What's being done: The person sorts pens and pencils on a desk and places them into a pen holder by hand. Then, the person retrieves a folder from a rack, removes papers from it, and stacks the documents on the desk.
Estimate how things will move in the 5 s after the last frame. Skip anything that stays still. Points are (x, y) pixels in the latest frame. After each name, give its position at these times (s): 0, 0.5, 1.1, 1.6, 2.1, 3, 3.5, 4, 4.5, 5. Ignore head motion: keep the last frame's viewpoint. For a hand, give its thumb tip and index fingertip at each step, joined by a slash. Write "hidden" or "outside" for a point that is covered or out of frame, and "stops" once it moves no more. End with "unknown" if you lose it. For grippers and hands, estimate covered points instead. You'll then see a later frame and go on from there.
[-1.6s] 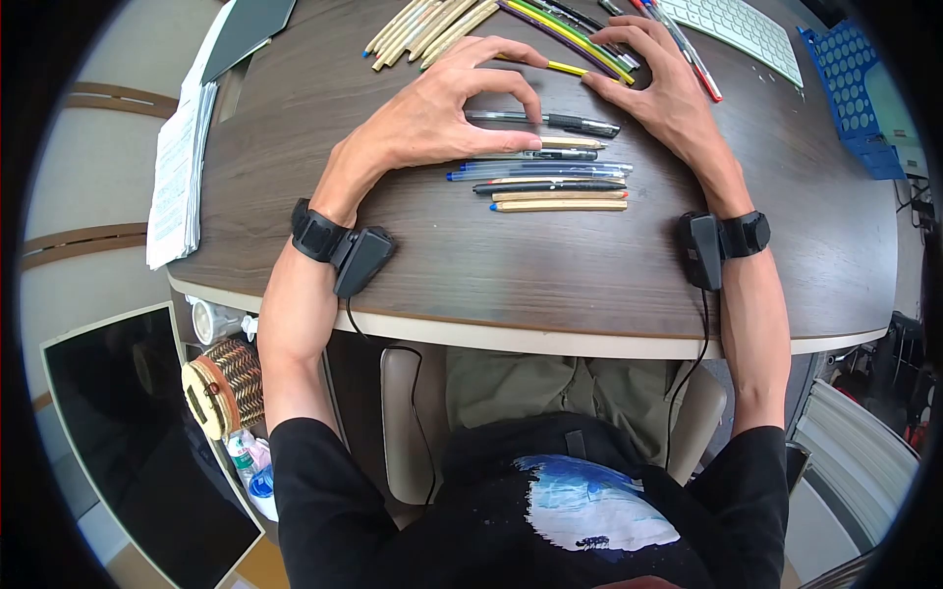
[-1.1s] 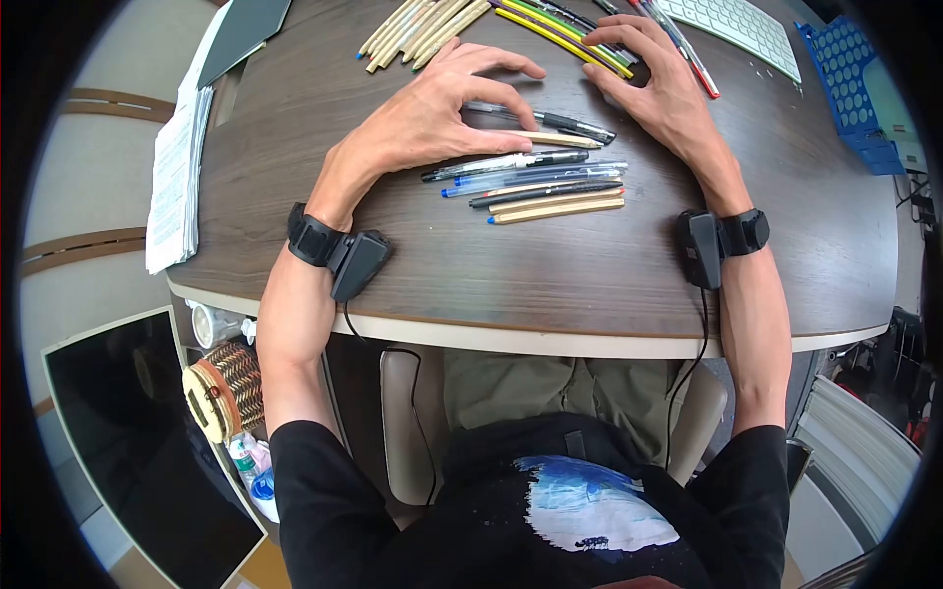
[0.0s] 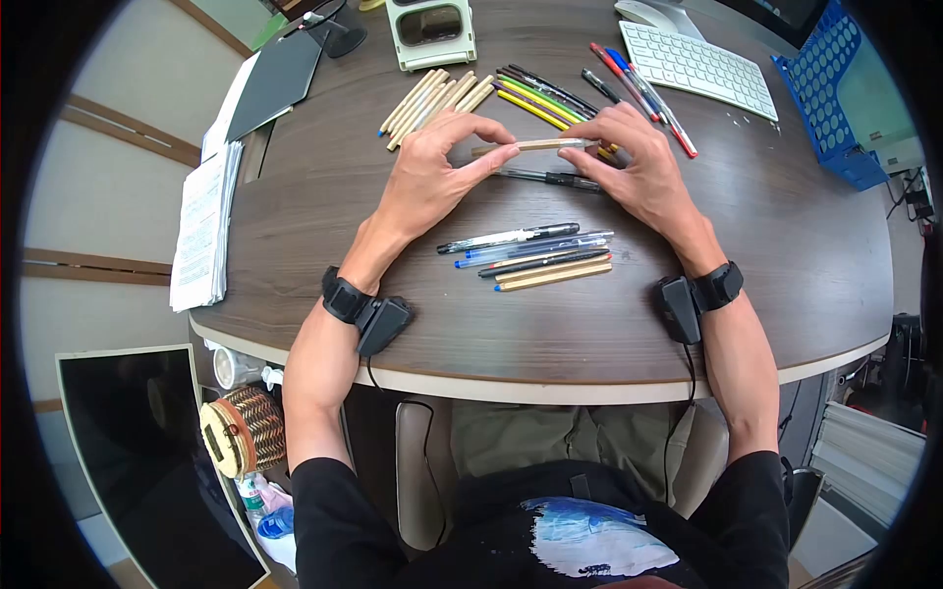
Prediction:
natural wood pencil: (533, 144) (461, 132) stops
bunch of black and blue pens: (525, 246) (525, 246) (529, 236) (530, 225) (540, 203) (545, 191) (544, 189) (543, 183) (538, 188) (542, 178)
left hand: (506, 156)/(506, 143) (458, 144)/(453, 134) (525, 237)/(530, 207) (525, 253)/(537, 209) (519, 226)/(528, 208) (522, 196)/(531, 185) (525, 214)/(533, 189) (526, 213)/(533, 204) (524, 197)/(535, 189) (517, 185)/(531, 176)
right hand: (566, 160)/(571, 140) (574, 157)/(579, 147) (568, 165)/(577, 153) (571, 170)/(578, 155) (570, 168)/(578, 156) (562, 201)/(569, 169) (565, 202)/(561, 158) (569, 200)/(564, 166) (560, 199)/(569, 169) (564, 189)/(579, 174)

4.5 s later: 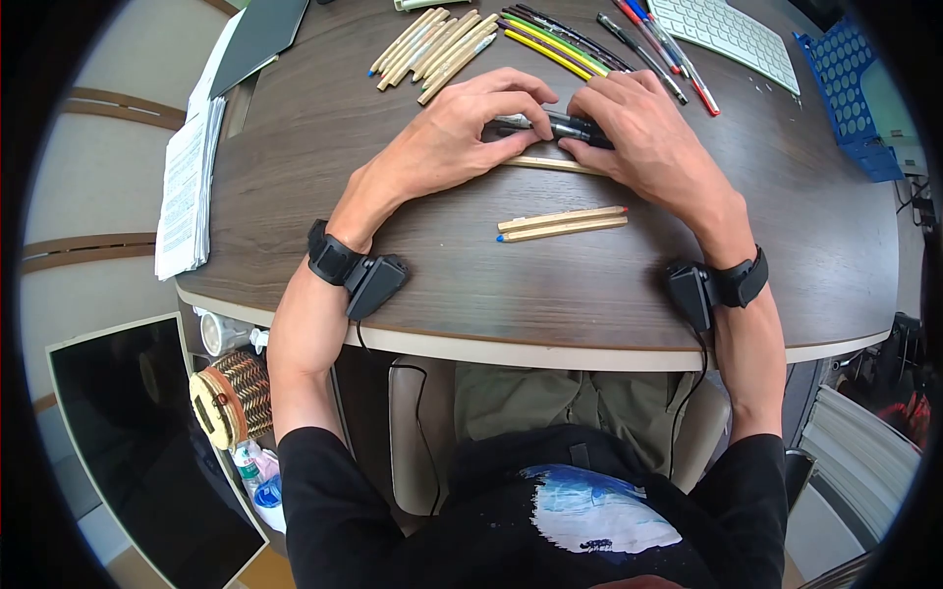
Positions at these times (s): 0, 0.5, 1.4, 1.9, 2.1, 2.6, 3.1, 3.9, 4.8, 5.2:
bunch of black and blue pens: (551, 127) (554, 118) (540, 121) (546, 133) (545, 131) (543, 131) (580, 49) (677, 37) (653, 56) (622, 41)
three natural wood pencils: (561, 222) (561, 222) (561, 222) (561, 222) (561, 222) (561, 222) (561, 222) (561, 222) (564, 223) (560, 174)
left hand: (532, 140)/(544, 132) (524, 126)/(540, 117) (523, 124)/(535, 103) (537, 143)/(555, 117) (540, 130)/(555, 110) (534, 101)/(547, 83) (480, 51)/(488, 15) (523, 104)/(547, 96) (541, 243)/(586, 149) (536, 183)/(558, 159)
right hand: (571, 144)/(583, 112) (577, 134)/(594, 118) (556, 136)/(574, 114) (560, 141)/(576, 124) (560, 140)/(577, 126) (562, 142)/(567, 121) (580, 80)/(595, 88) (680, 48)/(689, 54) (653, 53)/(657, 40) (642, 55)/(646, 49)

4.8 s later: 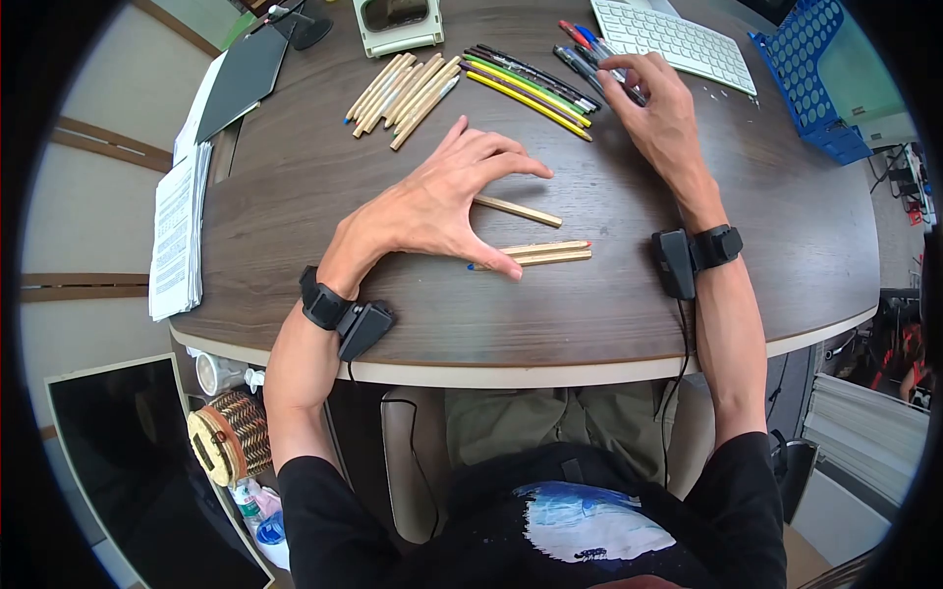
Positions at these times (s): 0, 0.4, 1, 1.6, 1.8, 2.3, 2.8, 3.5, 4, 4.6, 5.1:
three natural wood pencils: (530, 250) (524, 206) (473, 130) hidden hidden hidden hidden hidden hidden hidden hidden
bundle of natural wood pencils: (402, 96) (402, 96) (402, 96) (428, 87) (427, 91) (421, 101) (406, 126) (398, 155) (389, 155) (405, 119) (504, 62)
left hand: (511, 271)/(545, 180) (503, 216)/(521, 192) (465, 153)/(457, 134) (459, 106)/(406, 51) (446, 106)/(413, 55) (433, 124)/(415, 74) (431, 158)/(384, 109) (410, 187)/(374, 136) (399, 181)/(366, 156) (434, 131)/(421, 132) (535, 54)/(522, 56)
right hand: (603, 80)/(607, 66) (592, 83)/(597, 76) (609, 74)/(612, 74) (619, 75)/(623, 78) (627, 75)/(632, 78) (630, 77)/(636, 82) (634, 79)/(632, 82) (602, 78)/(604, 81) (588, 83)/(589, 84) (544, 95)/(529, 103) (567, 71)/(504, 106)

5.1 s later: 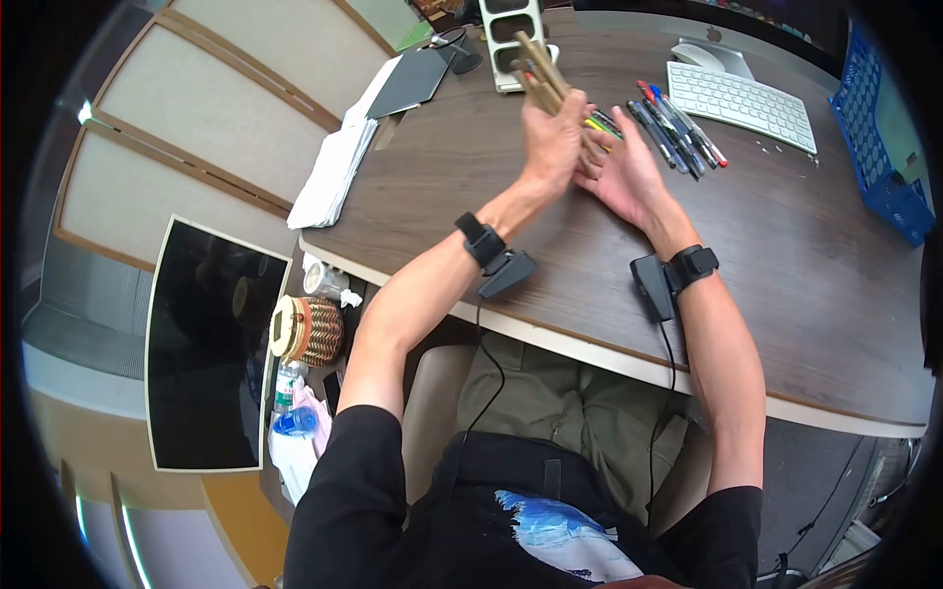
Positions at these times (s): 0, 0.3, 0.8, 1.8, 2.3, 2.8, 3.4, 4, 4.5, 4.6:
bundle of natural wood pencils: (558, 99) (605, 111) (610, 110) (616, 100) (601, 99) (595, 109) (587, 119) (605, 108) (571, 136) (571, 136)
left hand: (577, 93)/(576, 96) (628, 119)/(612, 114) (639, 110)/(619, 103) (635, 99)/(620, 111) (618, 95)/(605, 103) (617, 106)/(600, 111) (609, 115)/(594, 119) (600, 112)/(579, 110) (551, 109)/(553, 114) (549, 109)/(551, 113)
right hand: (611, 109)/(573, 135) (620, 123)/(592, 119) (624, 117)/(586, 112) (626, 113)/(588, 109) (623, 119)/(590, 116) (607, 117)/(566, 122) (601, 133)/(558, 133) (627, 129)/(615, 130) (611, 124)/(593, 131) (612, 128)/(593, 133)

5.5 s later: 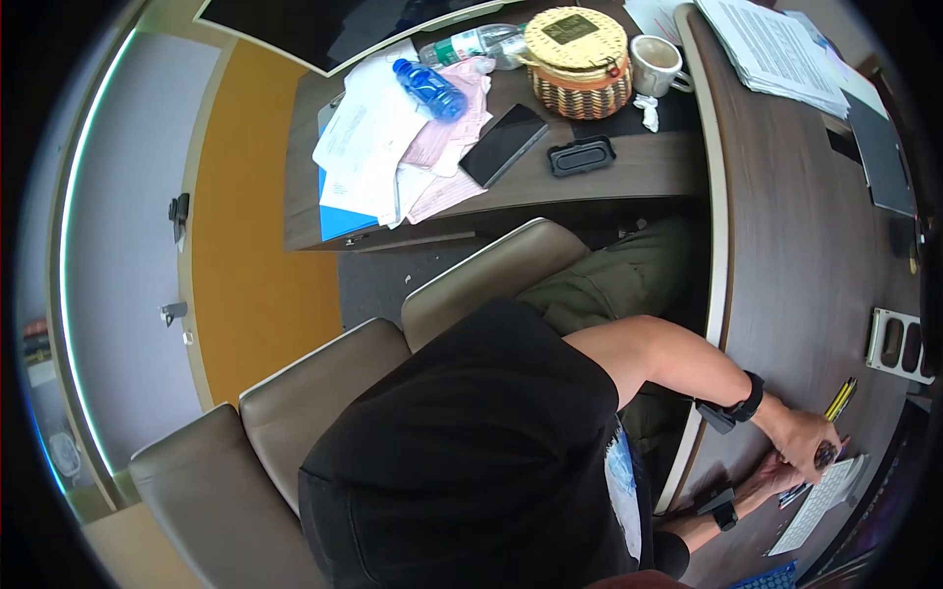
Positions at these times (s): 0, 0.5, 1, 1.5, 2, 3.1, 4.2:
bundle of natural wood pencils: (822, 455) (826, 436) (816, 394) (810, 386) (820, 421) (809, 429) (830, 438)
left hand: (811, 483)/(817, 464) (817, 462)/(827, 447) (823, 417)/(834, 408) (812, 423)/(821, 401) (797, 459)/(804, 427) (842, 443)/(839, 431) (863, 374)/(852, 374)
right hand: (814, 454)/(819, 432) (813, 431)/(815, 409) (811, 416)/(811, 394) (803, 403)/(801, 384) (794, 375)/(789, 357) (811, 438)/(803, 416) (823, 425)/(816, 428)

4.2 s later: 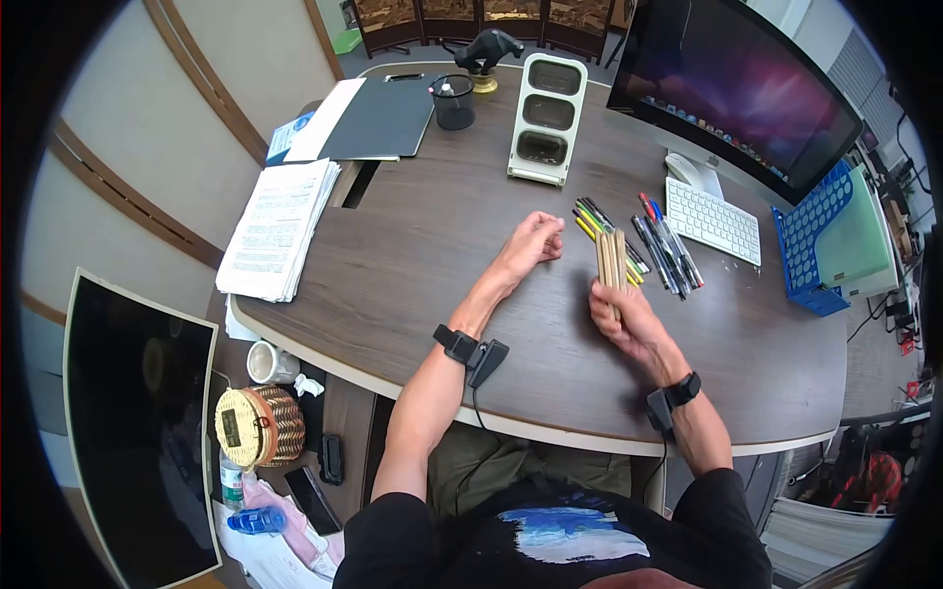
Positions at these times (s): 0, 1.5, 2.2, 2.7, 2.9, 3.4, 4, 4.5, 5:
bundle of natural wood pencils: (611, 271) (536, 150) stops
bunch of yellow, green and black pencils: (604, 233) (604, 233) (604, 233) (608, 238) (612, 262) (610, 286) (611, 296) (657, 255) (641, 248)
left hand: (556, 217)/(558, 227) (530, 219)/(526, 224) (535, 223)/(530, 228) stops
right hand: (594, 286)/(598, 292) (544, 139)/(516, 159) (638, 258)/(643, 248) (607, 258)/(619, 227) (610, 275)/(620, 243) (611, 299)/(622, 271) (615, 312)/(622, 289) (633, 241)/(636, 249) (613, 252)/(617, 271)

